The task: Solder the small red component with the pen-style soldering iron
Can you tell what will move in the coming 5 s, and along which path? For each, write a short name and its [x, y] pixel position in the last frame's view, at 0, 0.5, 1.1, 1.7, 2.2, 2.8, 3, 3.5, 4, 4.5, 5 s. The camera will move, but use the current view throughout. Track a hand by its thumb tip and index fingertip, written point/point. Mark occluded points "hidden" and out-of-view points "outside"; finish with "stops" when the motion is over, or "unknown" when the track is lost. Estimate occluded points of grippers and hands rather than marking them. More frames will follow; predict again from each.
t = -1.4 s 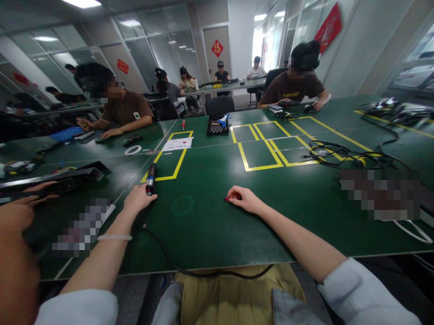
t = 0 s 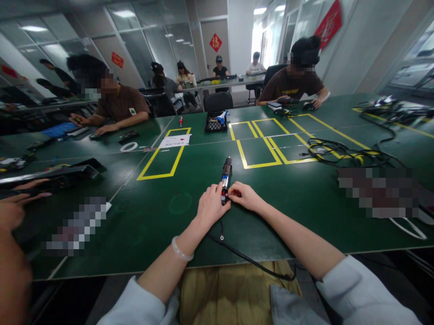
black pen-style soldering iron with cord: [226, 180] [227, 177] [186, 174] [143, 174] [145, 176] [145, 176] [145, 176] [145, 176] [145, 176] [145, 176] [146, 171]
left hand: [228, 201]/[224, 184] [230, 195]/[226, 180] [185, 191]/[179, 178] [145, 187]/[136, 179] [159, 178]/[156, 177] [227, 192]/[230, 186] [225, 191]/[228, 188] [228, 197]/[226, 195] [227, 198]/[225, 194] [223, 195]/[222, 189] [154, 187]/[145, 178]

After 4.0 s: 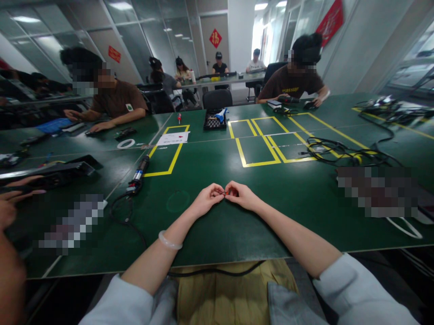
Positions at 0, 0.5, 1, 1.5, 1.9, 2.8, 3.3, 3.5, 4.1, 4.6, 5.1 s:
black pen-style soldering iron with cord: [139, 175] [139, 175] [143, 168] [141, 173] [167, 174] [224, 178] [224, 176] [225, 175] [172, 174] [145, 170] [145, 173]
small red component: [224, 193] [225, 194] [225, 193] [224, 194] [224, 193] [225, 192] [223, 192] [221, 192] [163, 188] [182, 189] [203, 189]
left hand: [225, 197]/[224, 193] [221, 194]/[220, 187] [151, 185]/[142, 176] [145, 190]/[138, 182] [173, 191]/[166, 180] [224, 202]/[222, 183] [227, 194]/[220, 180] [224, 194]/[219, 179] [169, 190]/[163, 178] [144, 185]/[136, 177] [161, 173]/[158, 172]

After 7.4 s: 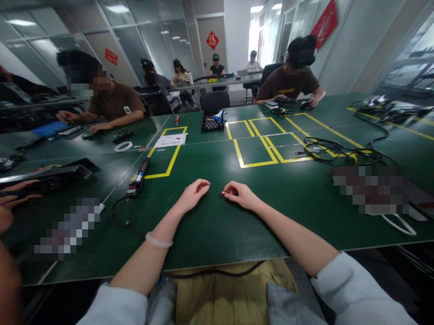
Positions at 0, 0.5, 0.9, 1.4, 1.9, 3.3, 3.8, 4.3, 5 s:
black pen-style soldering iron with cord: [139, 178] [146, 176] [148, 175] [202, 176] [222, 180] [168, 176] [135, 173] [133, 178] [133, 178]

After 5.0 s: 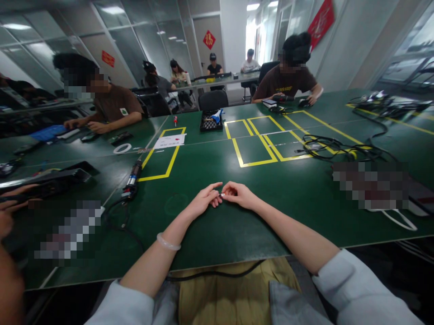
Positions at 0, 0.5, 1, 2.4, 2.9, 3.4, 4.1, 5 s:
black pen-style soldering iron with cord: [132, 181] [132, 181] [132, 181] [140, 177] [190, 176] [221, 179] [222, 177] [172, 177]
left hand: [220, 191]/[223, 185] [223, 197]/[222, 195] [224, 198]/[221, 194] [152, 192]/[142, 186] [197, 194]/[190, 183] [225, 201]/[221, 185] [227, 196]/[220, 182] [173, 193]/[165, 182]

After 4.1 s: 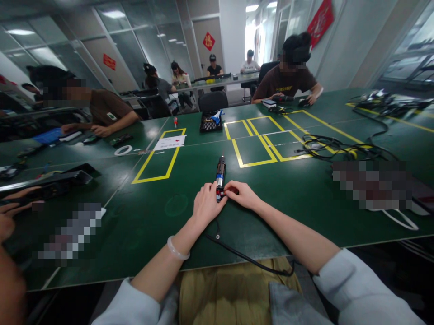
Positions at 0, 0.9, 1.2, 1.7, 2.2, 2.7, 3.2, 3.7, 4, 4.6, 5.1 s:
black pen-style soldering iron with cord: [220, 178] [171, 178] [139, 179] [132, 178] [129, 185] [129, 185] [129, 185] [129, 185] [129, 185] [132, 177] [134, 181]
left hand: [226, 196]/[219, 183] [173, 194]/[165, 183] [144, 193]/[134, 187] [135, 190]/[127, 193] [219, 194]/[223, 187] [217, 192]/[222, 190] [221, 200]/[220, 198] [221, 199]/[220, 197] [218, 195]/[220, 196] [148, 188]/[133, 182] [144, 196]/[133, 195]

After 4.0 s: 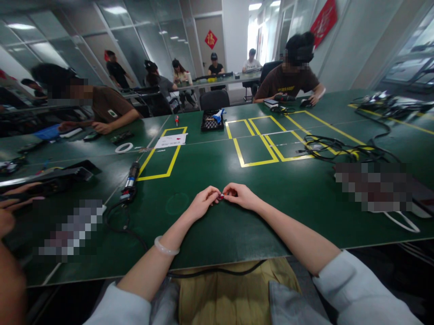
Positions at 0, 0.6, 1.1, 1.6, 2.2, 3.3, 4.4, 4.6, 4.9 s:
black pen-style soldering iron with cord: [131, 181] [132, 175] [135, 179] [173, 177] [220, 178] [220, 177] [135, 176] [135, 174] [130, 181]
left hand: [219, 194]/[221, 196] [149, 186]/[133, 180] [144, 194]/[133, 192] [182, 193]/[174, 186] [224, 199]/[219, 181] [222, 196]/[216, 180] [135, 191]/[126, 189] [142, 185]/[136, 188] [211, 183]/[214, 182]

